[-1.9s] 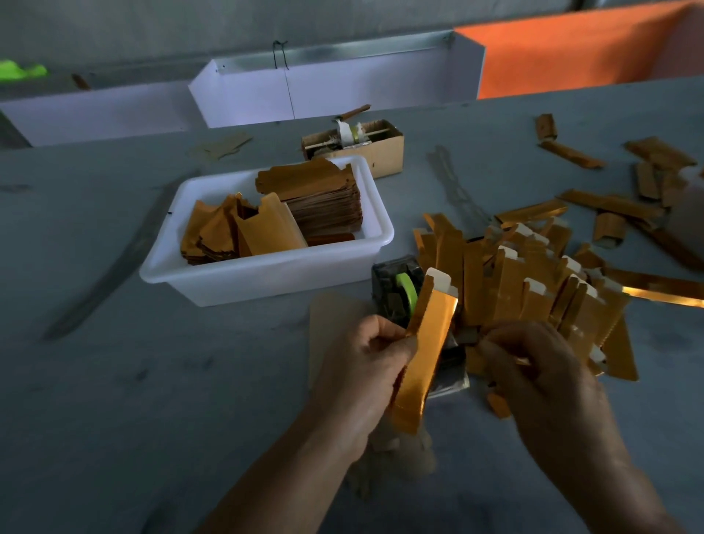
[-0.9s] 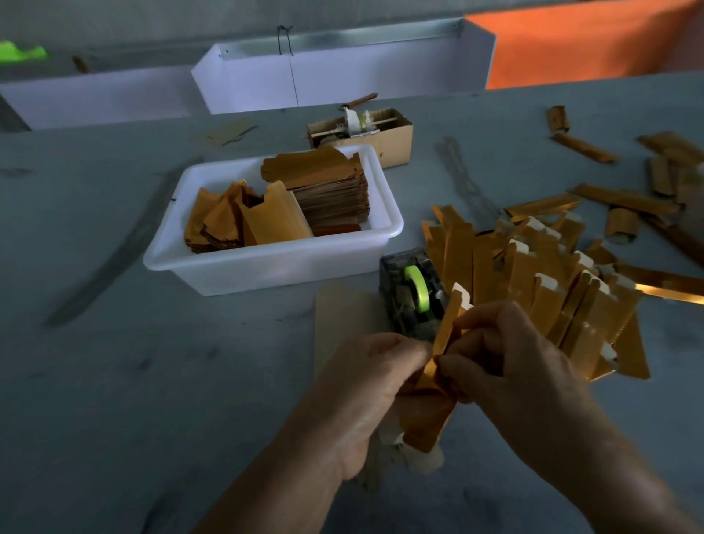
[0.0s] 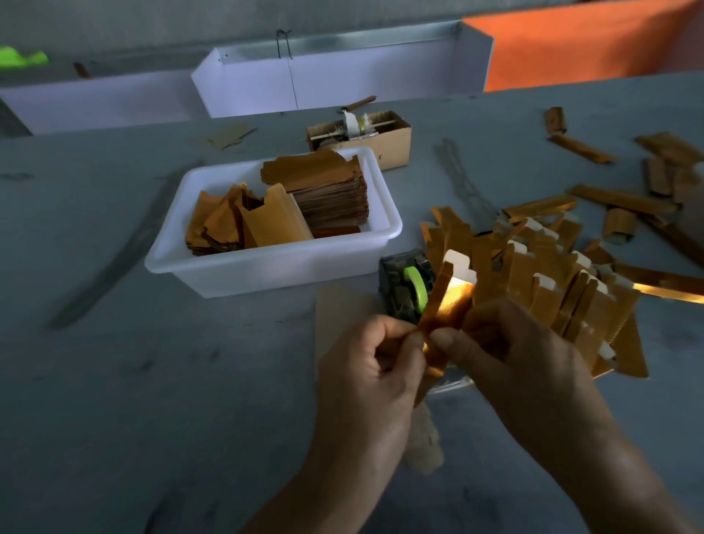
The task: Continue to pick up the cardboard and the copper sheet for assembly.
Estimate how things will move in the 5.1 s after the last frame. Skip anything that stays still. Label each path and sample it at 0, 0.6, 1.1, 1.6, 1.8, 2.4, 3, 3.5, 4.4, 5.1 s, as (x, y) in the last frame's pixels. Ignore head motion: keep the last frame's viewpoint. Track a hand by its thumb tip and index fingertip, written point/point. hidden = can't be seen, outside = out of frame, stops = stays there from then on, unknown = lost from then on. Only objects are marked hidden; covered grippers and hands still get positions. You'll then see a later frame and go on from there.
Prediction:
copper foil cardboard sleeve: hidden (353, 339) (353, 339) (340, 328) (349, 310) (387, 343) (400, 335) (415, 370) (428, 355) (404, 339)
black tape dispenser with green roll: (414, 307) (414, 307) (429, 297) (435, 291) stops
left hand: (427, 335)/(429, 335) (341, 321)/(348, 307) (355, 383)/(350, 361) (337, 335)/(327, 331) (343, 315)/(339, 321) (391, 331)/(385, 311) (410, 332)/(421, 340) (414, 352)/(407, 343) (422, 368)/(423, 357) (388, 328)/(387, 346)
right hand: (440, 348)/(452, 330) (517, 276)/(588, 249) (425, 345)/(460, 271) (429, 333)/(466, 276) (450, 323)/(466, 286) (410, 338)/(414, 326) (408, 330)/(400, 334) (416, 332)/(406, 338) (423, 330)/(416, 342) (499, 289)/(490, 290)

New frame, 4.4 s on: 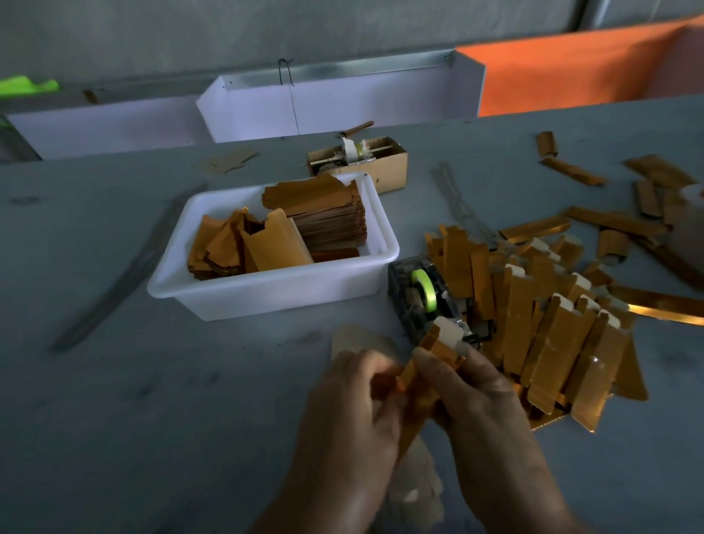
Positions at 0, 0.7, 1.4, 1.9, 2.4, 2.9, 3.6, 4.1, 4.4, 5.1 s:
copper foil cardboard sleeve: (422, 385) (399, 369) (420, 371) (417, 369) (458, 356) (457, 358) (444, 374) (445, 374) (449, 367) (446, 357)
left hand: (419, 393)/(420, 382) (386, 354)/(385, 372) (407, 357)/(415, 369) (402, 356)/(413, 367) (443, 341)/(446, 351) (448, 338)/(450, 345) (442, 357)/(446, 359) (456, 356)/(453, 362) (440, 352)/(452, 369) (427, 353)/(436, 357)
right hand: (419, 356)/(413, 369) (493, 314)/(485, 315) (444, 325)/(443, 329) (459, 341)/(461, 356) (458, 355)/(458, 355) (480, 349)/(478, 353) (450, 362)/(432, 334) (443, 359)/(462, 324) (443, 354)/(461, 330) (443, 358)/(428, 332)

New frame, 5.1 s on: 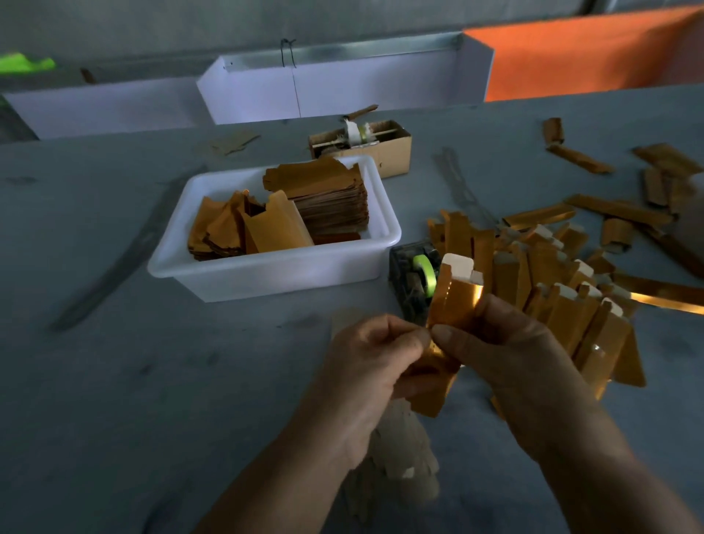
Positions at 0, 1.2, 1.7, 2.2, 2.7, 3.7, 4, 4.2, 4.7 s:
copper foil cardboard sleeve: hidden (358, 353) (353, 321) (381, 340) (383, 350) (413, 379) (408, 360) (421, 350) (434, 358)
left hand: (427, 334)/(436, 338) (337, 359)/(322, 341) (327, 325)/(330, 335) (384, 341)/(380, 326) (387, 339)/(386, 324) (427, 366)/(419, 353) (393, 339)/(406, 316) (386, 384)/(395, 335) (413, 407)/(426, 362)
right hand: (443, 338)/(428, 313) (459, 302)/(450, 283) (446, 314)/(439, 301) (403, 346)/(400, 350) (401, 350)/(412, 346) (422, 331)/(408, 332) (420, 330)/(411, 329) (422, 328)/(408, 326) (426, 327)/(419, 344)

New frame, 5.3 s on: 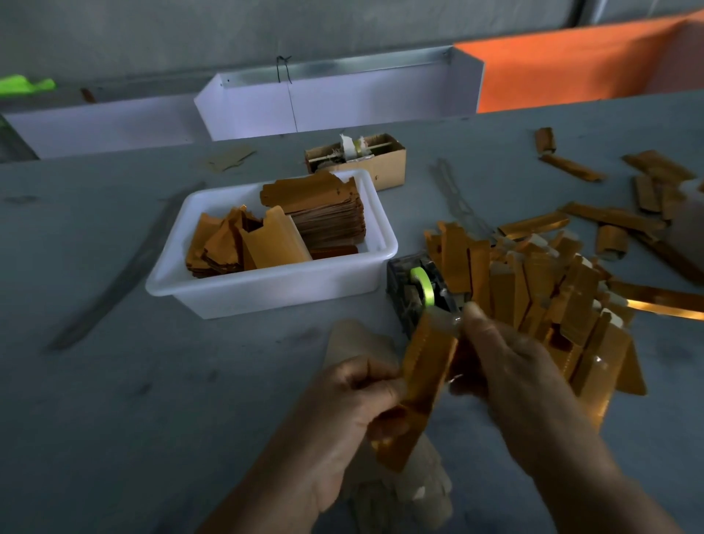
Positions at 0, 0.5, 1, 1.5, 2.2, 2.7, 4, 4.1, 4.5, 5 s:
copper foil cardboard sleeve: (417, 388) (396, 373) (403, 373) (403, 368) (410, 368) (417, 379) (436, 360) (435, 359) (427, 366) (474, 342)
left hand: (408, 385)/(411, 391) (391, 367)/(399, 375) (399, 366)/(403, 371) (401, 362)/(407, 365) (406, 364)/(413, 367) (406, 378)/(415, 379) (419, 370)/(438, 383) (419, 370)/(432, 384) (415, 367)/(426, 379) (359, 352)/(362, 361)
right hand: (468, 310)/(433, 343) (442, 323)/(445, 326) (453, 310)/(442, 312) (458, 343)/(461, 356) (471, 356)/(467, 353) (439, 366)/(425, 369) (420, 356)/(447, 337) (413, 348)/(453, 336) (416, 371)/(435, 361) (475, 320)/(470, 292)

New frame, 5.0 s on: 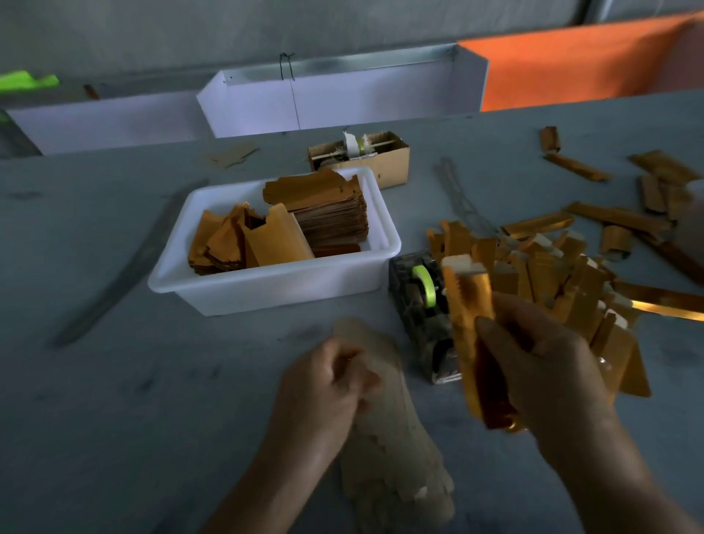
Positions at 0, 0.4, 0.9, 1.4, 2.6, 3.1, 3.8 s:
copper foil cardboard sleeve: hidden (366, 378) (363, 348) (389, 361) (422, 412) (425, 376) (432, 398)
left hand: (362, 351)/(365, 360) (357, 371)/(334, 359) (356, 343)/(360, 346) (392, 358)/(389, 342) (429, 389)/(436, 386) (406, 378)/(413, 352) (417, 385)/(419, 390)
right hand: (479, 320)/(474, 292) (524, 306)/(540, 274) (462, 332)/(453, 322) (409, 367)/(405, 364) (420, 363)/(407, 355) (419, 352)/(422, 347) (442, 346)/(439, 365)

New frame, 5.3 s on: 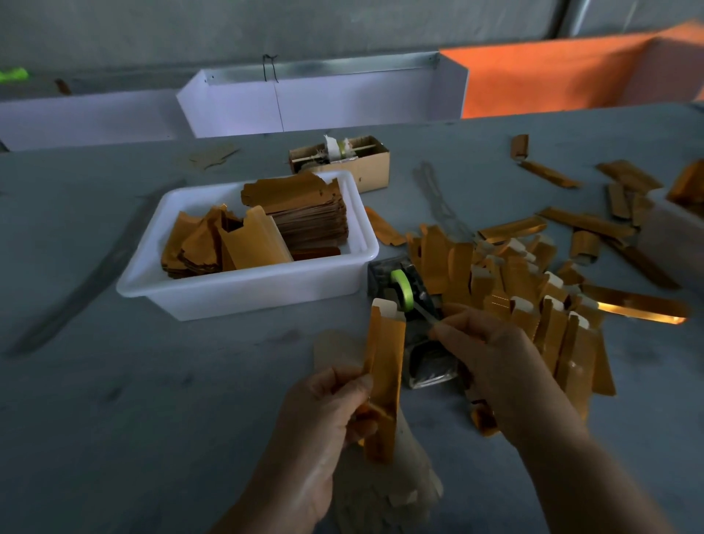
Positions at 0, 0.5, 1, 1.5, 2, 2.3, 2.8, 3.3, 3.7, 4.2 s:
copper foil cardboard sleeve: (384, 380) (391, 382) (399, 381) (403, 385) (405, 398) (408, 403) (409, 400) (405, 377) (411, 394) hidden
left hand: (372, 377)/(382, 383) (381, 379)/(389, 385) (387, 378)/(396, 384) (394, 382)/(399, 389) (396, 384)/(404, 398) (404, 386)/(412, 398) (403, 377)/(414, 400) (392, 380)/(395, 395) (402, 388)/(406, 396) (327, 361)/(295, 359)
right hand: (435, 326)/(429, 334) (442, 351)/(445, 364) (447, 360)/(446, 373) (461, 353)/(455, 359) (413, 389)/(391, 385) (410, 386)/(423, 361) (406, 382)/(421, 362) (394, 382)/(433, 365) (399, 387)/(407, 383) (533, 285)/(553, 273)

